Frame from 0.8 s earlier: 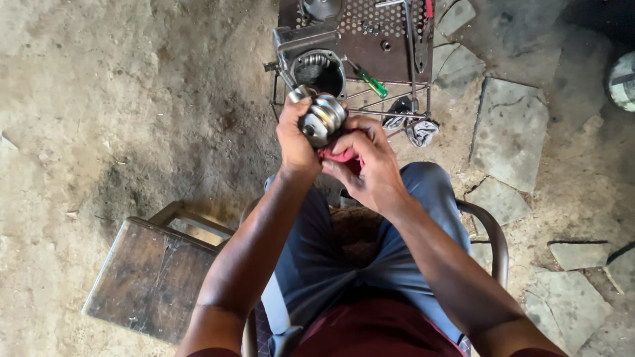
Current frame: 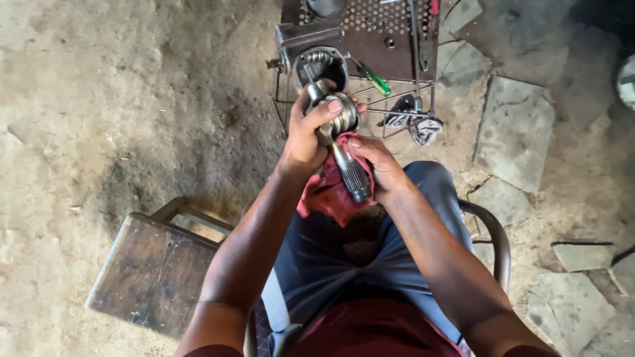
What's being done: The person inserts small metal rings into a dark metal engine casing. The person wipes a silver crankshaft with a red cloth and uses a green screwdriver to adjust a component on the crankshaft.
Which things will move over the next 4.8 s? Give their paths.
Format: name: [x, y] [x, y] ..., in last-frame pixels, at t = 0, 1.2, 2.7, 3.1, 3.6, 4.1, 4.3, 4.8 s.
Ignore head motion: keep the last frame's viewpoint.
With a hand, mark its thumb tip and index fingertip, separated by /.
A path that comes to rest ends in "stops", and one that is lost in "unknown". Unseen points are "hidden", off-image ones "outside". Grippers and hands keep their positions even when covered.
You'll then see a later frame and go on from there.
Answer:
silver splined crankshaft: [334, 129] [277, 96] [283, 101] [278, 101] [278, 100] [288, 103] [292, 109] [276, 112]
red cloth: [332, 190] [354, 139] [332, 187] [346, 149] [320, 178] [321, 199] [319, 211] [424, 50]
left hand: [334, 104]/[333, 83] [264, 70]/[239, 67] [276, 92]/[254, 59] [277, 87]/[239, 61] [292, 90]/[240, 58] [290, 105]/[255, 42] [276, 103]/[263, 47] [270, 104]/[245, 57]
right hand: [351, 141]/[338, 142] [369, 135]/[367, 126] [346, 129]/[339, 132] [354, 146]/[364, 134] [355, 129]/[349, 131] [341, 142]/[322, 144] [330, 155]/[310, 159] [459, 1]/[473, 4]

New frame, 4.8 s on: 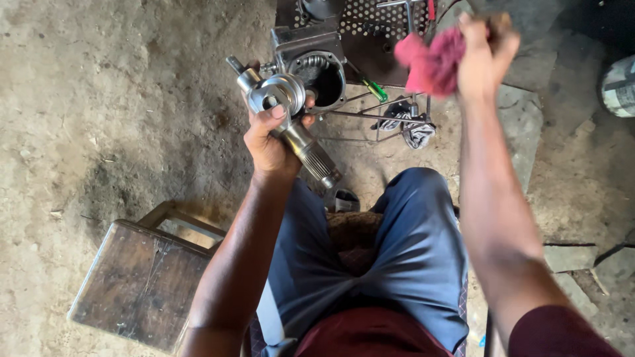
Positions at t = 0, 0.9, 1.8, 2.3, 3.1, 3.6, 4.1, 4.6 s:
silver splined crankshaft: [284, 119] [279, 116] [287, 94] [294, 98] [310, 108] stops
red cloth: [433, 61] [388, 49] stops
green-handled screwdriver: [367, 81] [370, 74] [372, 247] [351, 244] [348, 234] [370, 242] [360, 241] [367, 250]
left hand: [279, 111]/[253, 61] [282, 94]/[244, 71] [304, 75]/[267, 54] [314, 72]/[281, 60] [338, 81]/[301, 63] [334, 81]/[298, 61] [341, 89]/[303, 57] [336, 88]/[296, 54]
right hand: [469, 15]/[483, 19] [379, 81]/[377, 64] [367, 222]/[364, 209] [357, 222]/[350, 212] [357, 215]/[351, 203] [376, 226]/[369, 214] [368, 218]/[357, 208] [371, 229]/[362, 218]

